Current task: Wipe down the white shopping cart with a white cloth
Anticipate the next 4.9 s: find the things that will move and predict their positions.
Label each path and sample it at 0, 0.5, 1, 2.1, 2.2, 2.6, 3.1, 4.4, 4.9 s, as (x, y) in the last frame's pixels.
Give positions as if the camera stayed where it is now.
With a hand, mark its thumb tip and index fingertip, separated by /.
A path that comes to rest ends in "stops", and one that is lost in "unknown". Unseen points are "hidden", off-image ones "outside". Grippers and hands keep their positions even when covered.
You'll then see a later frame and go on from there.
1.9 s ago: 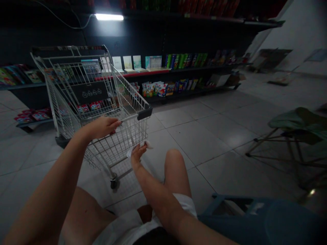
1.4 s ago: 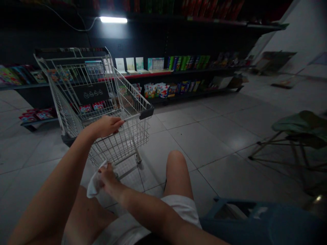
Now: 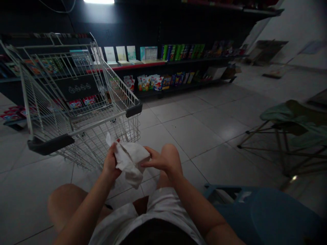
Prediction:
white cloth: (130, 161) (140, 161) (137, 153) (139, 156) (132, 158) (140, 162) (135, 161) (124, 157) (73, 141)
left hand: (119, 143)/(123, 141) (126, 159)/(127, 159) (119, 156)/(112, 150) (132, 156)/(130, 156) (127, 156)/(125, 154) (132, 166)/(131, 160) (124, 156)/(131, 157) (116, 156)/(113, 157) (63, 123)/(63, 126)
right hand: (140, 166)/(136, 150) (157, 142)/(152, 147) (156, 143)/(159, 146) (132, 174)/(125, 172) (140, 156)/(140, 149) (144, 154)/(143, 150) (140, 162)/(137, 161) (128, 155)/(118, 152) (82, 151)/(67, 143)

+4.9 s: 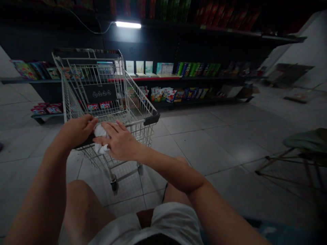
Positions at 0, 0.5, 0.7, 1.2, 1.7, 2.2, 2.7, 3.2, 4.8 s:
white wire shopping cart: (105, 114) (104, 114) (103, 113) (102, 115) (97, 119) (98, 116) (102, 113) (106, 112) (109, 110)
white cloth: (101, 138) (133, 127) (131, 126) (144, 119) (144, 117) (123, 173) (116, 158) (127, 94) hidden
left hand: (95, 121)/(93, 124) (100, 126)/(93, 135) (102, 126)/(96, 132) (100, 136)/(91, 144) (65, 141)/(60, 144) (113, 136)/(104, 145) (104, 131)/(100, 140) (105, 136)/(93, 139) (102, 130)/(97, 138)
right hand: (107, 148)/(96, 139) (129, 133)/(128, 130) (130, 130)/(130, 126) (141, 123)/(143, 125) (147, 109)/(141, 111) (120, 173)/(118, 170) (114, 161)/(110, 155) (125, 100)/(122, 95) unknown

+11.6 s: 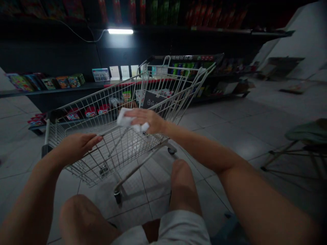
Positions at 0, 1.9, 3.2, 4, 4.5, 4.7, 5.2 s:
white wire shopping cart: (130, 122) (119, 122) (118, 123) (120, 123) (118, 122) (118, 124) (114, 125)
white cloth: (130, 120) (121, 162) (145, 150) (142, 151) (140, 151) (140, 151) (172, 82)
left hand: (101, 139)/(100, 143) (94, 124)/(89, 134) (94, 124)/(89, 133) (94, 125)/(89, 133) (97, 125)/(92, 133) (95, 126)/(90, 135) (95, 121)/(92, 127)
right hand: (138, 125)/(135, 126) (122, 161)/(122, 164) (145, 151)/(142, 153) unknown

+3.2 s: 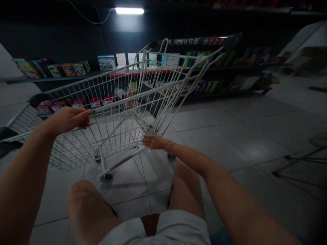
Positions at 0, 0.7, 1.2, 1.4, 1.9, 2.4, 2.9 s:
white wire shopping cart: (119, 114) (121, 114) (119, 113) (119, 115) (115, 116) (106, 114) (105, 114)
white cloth: (147, 144) (144, 145) (142, 145) (141, 145) (185, 68) (184, 96) (192, 71)
left hand: (92, 113)/(87, 123) (92, 114)/(87, 123) (94, 115)/(91, 123) (93, 116)/(88, 125) (92, 110)/(91, 117) (157, 88)/(145, 93) (151, 95)/(140, 99)

